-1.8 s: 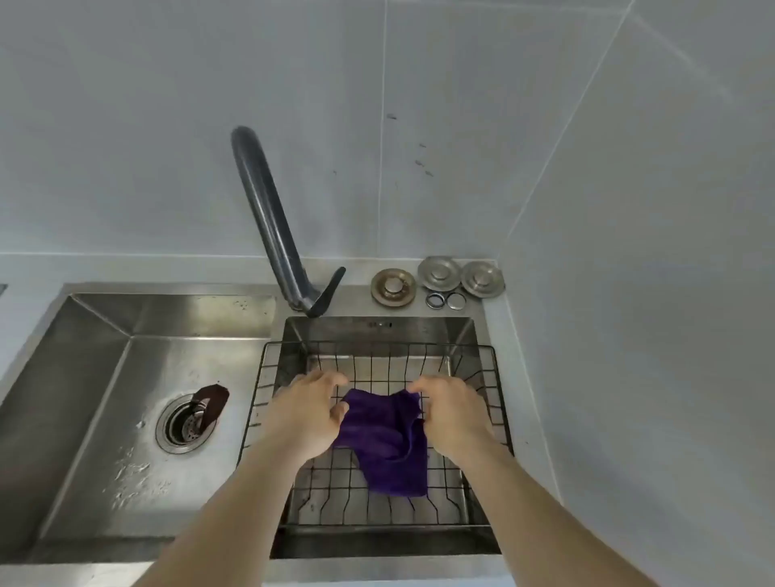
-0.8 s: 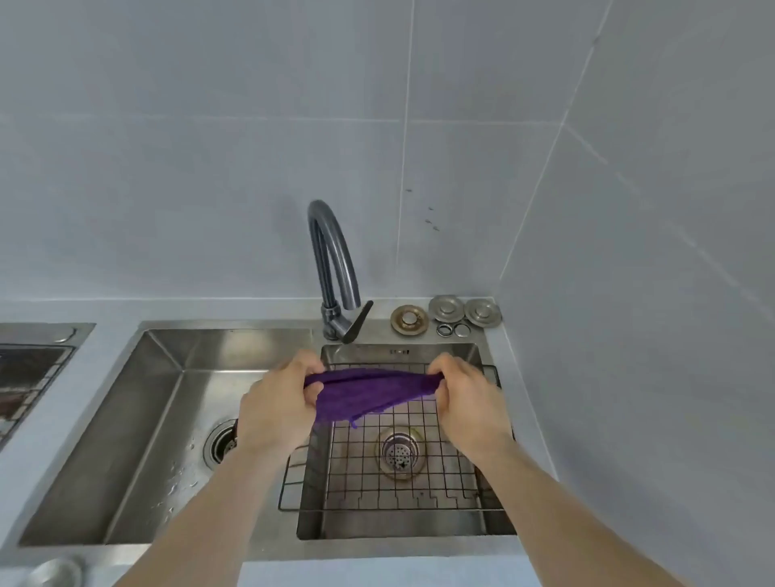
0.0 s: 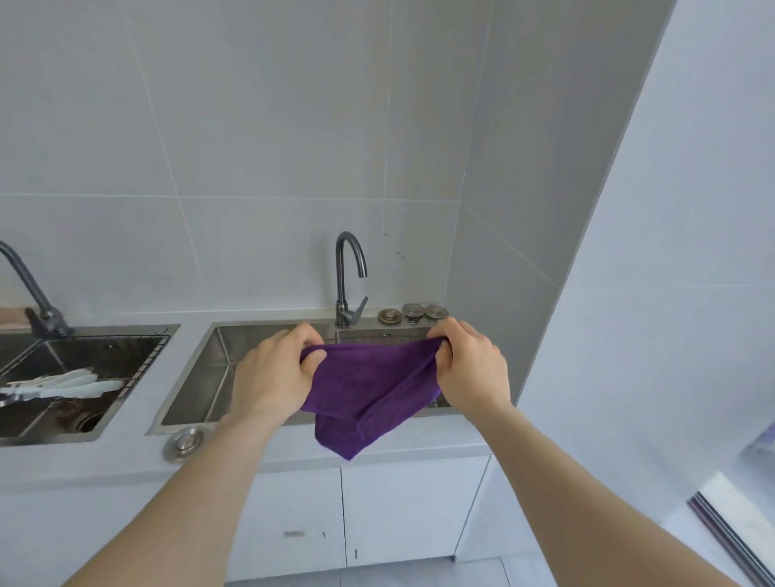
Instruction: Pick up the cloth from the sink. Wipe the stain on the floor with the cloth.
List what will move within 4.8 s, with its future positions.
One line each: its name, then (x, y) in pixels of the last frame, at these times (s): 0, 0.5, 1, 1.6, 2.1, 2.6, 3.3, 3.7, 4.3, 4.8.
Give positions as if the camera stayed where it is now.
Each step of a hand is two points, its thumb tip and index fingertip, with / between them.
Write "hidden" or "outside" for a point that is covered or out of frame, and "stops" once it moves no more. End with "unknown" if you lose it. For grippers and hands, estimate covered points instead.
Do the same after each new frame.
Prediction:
purple cloth: (367, 390) (454, 499) outside outside outside outside outside outside outside outside
left hand: (320, 347)/(317, 345) (408, 458)/(400, 459) outside outside outside outside outside stops
right hand: (453, 346)/(432, 339) (547, 459)/(521, 448) outside outside outside outside outside outside outside outside

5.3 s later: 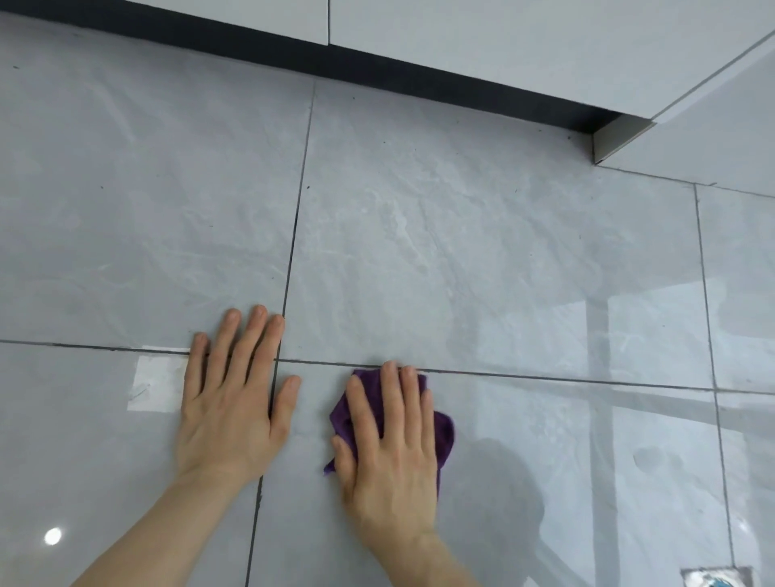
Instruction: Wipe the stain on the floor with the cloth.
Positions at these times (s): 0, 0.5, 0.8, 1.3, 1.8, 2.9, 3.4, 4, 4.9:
purple cloth: (390, 418) (401, 416) (403, 434) (393, 410) (541, 430) (359, 446) (319, 448) (405, 473) (430, 500)
left hand: (284, 376)/(265, 318) (282, 375)/(265, 317) (282, 374)/(264, 317) (286, 375)/(266, 317) (282, 373)/(263, 316) (260, 386)/(244, 325) (242, 397)/(236, 344) (381, 510)/(398, 419) (400, 502)/(400, 475)
right hand: (339, 429)/(358, 378) (415, 386)/(388, 387) (435, 357)/(435, 378) (328, 431)/(341, 378) (497, 408)/(527, 381) (317, 478)/(355, 399) (269, 514)/(259, 439) (382, 524)/(416, 401) (460, 523)/(468, 485)

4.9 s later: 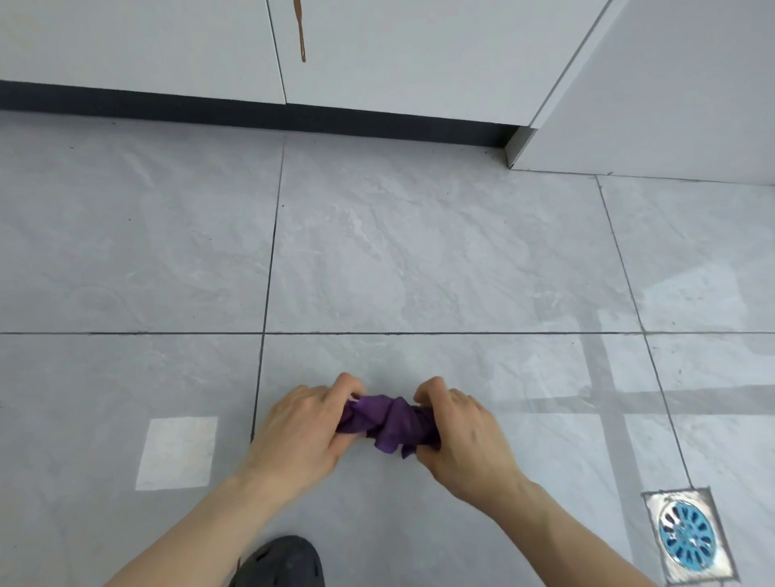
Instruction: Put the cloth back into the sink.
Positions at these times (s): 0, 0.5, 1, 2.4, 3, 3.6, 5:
purple cloth: (389, 422) (407, 336) (506, 222) hidden hidden hidden hidden
left hand: (363, 424)/(360, 399) (353, 332)/(350, 316) (392, 194)/(381, 141) unknown
right hand: (418, 445)/(421, 410) (473, 352)/(459, 342) (627, 264)/(592, 237) unknown

